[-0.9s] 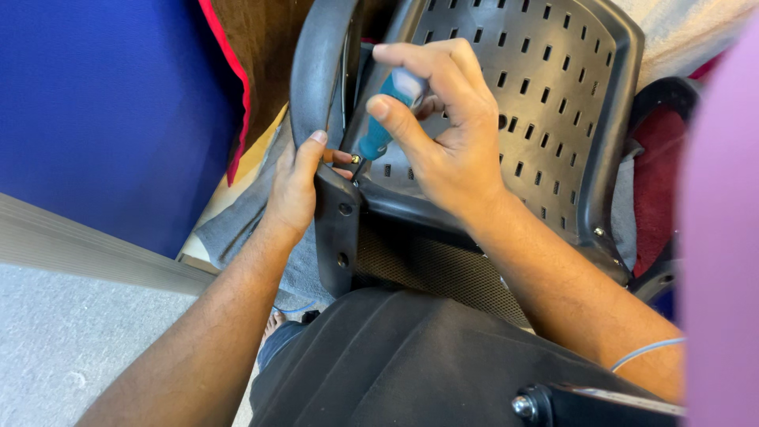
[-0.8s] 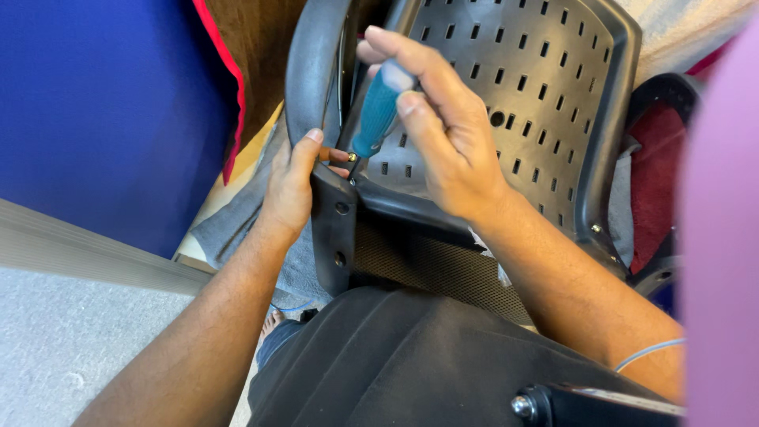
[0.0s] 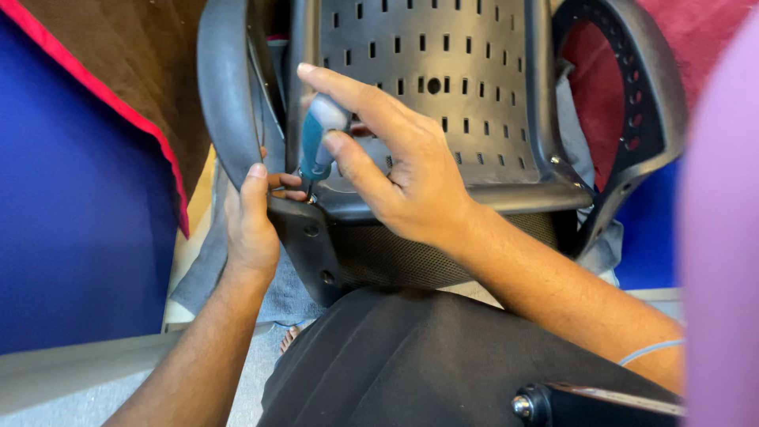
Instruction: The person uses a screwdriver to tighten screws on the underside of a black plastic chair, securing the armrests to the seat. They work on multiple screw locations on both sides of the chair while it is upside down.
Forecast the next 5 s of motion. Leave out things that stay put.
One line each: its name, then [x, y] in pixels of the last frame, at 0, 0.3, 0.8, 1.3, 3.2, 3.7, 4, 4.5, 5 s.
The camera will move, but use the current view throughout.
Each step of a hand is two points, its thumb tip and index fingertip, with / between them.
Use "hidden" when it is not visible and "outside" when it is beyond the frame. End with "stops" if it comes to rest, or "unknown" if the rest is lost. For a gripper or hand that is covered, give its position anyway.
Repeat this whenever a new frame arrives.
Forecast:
teal-handled screwdriver: [317, 152] [311, 140] [486, 85] [512, 275] [494, 203] [504, 250] [505, 297] [524, 374] outside
black slotted plastic chair backrest shell: [432, 71] [432, 71] [432, 71] [418, 76] [437, 100] [436, 142] [429, 172] [423, 225] [427, 305]
left hand: [255, 168]/[270, 151] [260, 169]/[270, 152] [257, 167]/[270, 161] [253, 154]/[248, 132] unknown
right hand: [324, 135]/[313, 78] [304, 137]/[304, 64] [581, 19]/outside [543, 183]/[506, 212] [548, 141]/[520, 142] [546, 193]/[526, 193] [547, 240]/[529, 239] [553, 311]/[538, 310] [564, 383]/[556, 385]

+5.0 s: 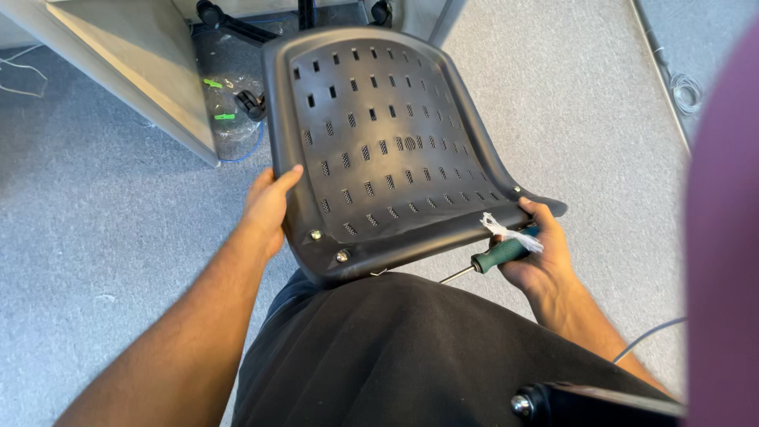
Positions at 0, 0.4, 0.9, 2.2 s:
teal-handled screwdriver: [490, 257] [453, 268] [398, 215] [335, 150]
black slotted plastic chair backrest shell: [397, 145] [376, 173] [346, 134] [324, 101]
left hand: [297, 169]/[299, 168] [277, 233]/[298, 234] [272, 188]/[285, 198] [219, 95]/[217, 104]
right hand: [525, 200]/[515, 209] [483, 215]/[480, 224] [423, 166]/[419, 174] [351, 122]/[350, 128]

